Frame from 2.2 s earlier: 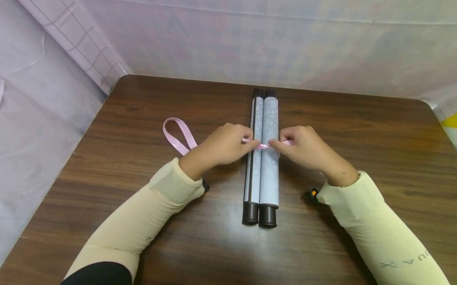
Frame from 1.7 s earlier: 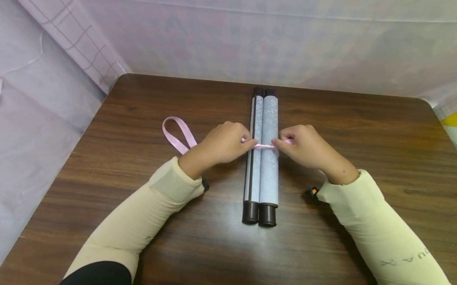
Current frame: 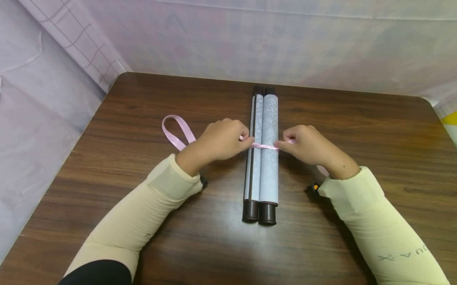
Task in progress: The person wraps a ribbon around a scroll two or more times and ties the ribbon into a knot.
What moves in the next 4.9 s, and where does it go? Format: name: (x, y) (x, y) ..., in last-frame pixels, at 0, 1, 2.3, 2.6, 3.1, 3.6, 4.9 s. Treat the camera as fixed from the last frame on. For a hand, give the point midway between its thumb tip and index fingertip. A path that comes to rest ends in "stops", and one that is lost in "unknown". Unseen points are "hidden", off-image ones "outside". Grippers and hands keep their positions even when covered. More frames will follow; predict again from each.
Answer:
left hand: (244, 144) (243, 145) (253, 144) (248, 143) (239, 147) (238, 146) (259, 137)

